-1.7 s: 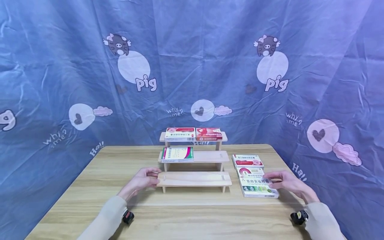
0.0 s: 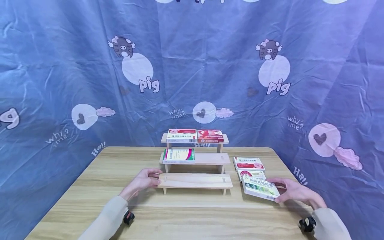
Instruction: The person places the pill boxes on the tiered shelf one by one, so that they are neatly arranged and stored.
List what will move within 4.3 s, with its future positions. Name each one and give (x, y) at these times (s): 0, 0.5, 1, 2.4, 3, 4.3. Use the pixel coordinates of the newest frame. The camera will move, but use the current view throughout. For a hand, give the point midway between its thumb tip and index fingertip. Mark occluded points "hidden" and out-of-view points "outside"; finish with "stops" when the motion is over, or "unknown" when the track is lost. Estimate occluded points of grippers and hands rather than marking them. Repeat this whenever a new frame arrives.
white and green pill box: (260, 189) (255, 176) (244, 166) (216, 158) (212, 157) (211, 156)
right hand: (279, 192) (271, 182) (261, 172) (232, 162) (228, 159) (226, 158)

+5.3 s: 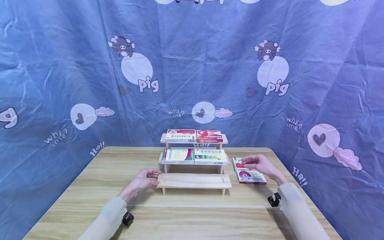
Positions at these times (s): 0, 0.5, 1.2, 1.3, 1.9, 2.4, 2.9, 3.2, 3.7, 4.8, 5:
white pill box with dark red arcs: (251, 177) (251, 177) (251, 176) (249, 177) (247, 178) (247, 179) (248, 175) (243, 176) (233, 176) (211, 177) (207, 177)
right hand: (249, 166) (258, 172) (260, 179) (260, 181) (261, 186) (263, 185) (265, 181) (261, 182) (252, 182) (229, 183) (224, 183)

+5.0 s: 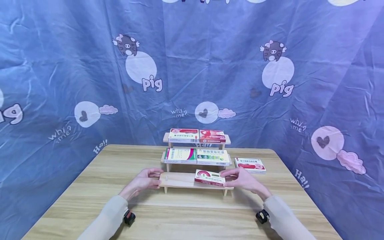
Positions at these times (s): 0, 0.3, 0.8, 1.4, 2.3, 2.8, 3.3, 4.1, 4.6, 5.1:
white pill box with dark red arcs: (209, 178) (203, 178) (196, 178) (185, 178) (179, 178) stops
right hand: (226, 183) (219, 183) (211, 184) (199, 183) (193, 183) (193, 183) (192, 182) (196, 180) (203, 179) (218, 177)

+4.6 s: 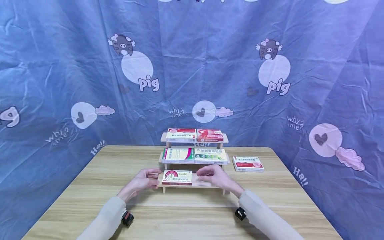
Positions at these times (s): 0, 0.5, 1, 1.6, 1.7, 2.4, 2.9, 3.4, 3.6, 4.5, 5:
white pill box with red band: (248, 163) (248, 163) (248, 163) (248, 163) (248, 163) (247, 164) (244, 166) (243, 165) (242, 166) (245, 168) (246, 173)
right hand: (201, 179) (216, 176) (234, 167) (248, 162) (250, 163) (257, 166) (255, 168) (255, 171) (255, 172) (260, 175) (263, 179)

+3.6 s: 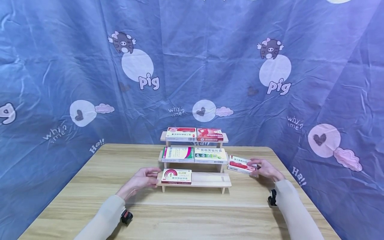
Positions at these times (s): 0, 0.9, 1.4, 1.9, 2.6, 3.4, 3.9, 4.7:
white pill box with red band: (242, 165) (246, 168) (246, 173) (245, 177) (231, 177) (219, 177) (216, 177) hidden
right hand: (254, 172) (260, 175) (263, 179) (262, 182) (248, 182) (235, 181) (230, 181) unknown

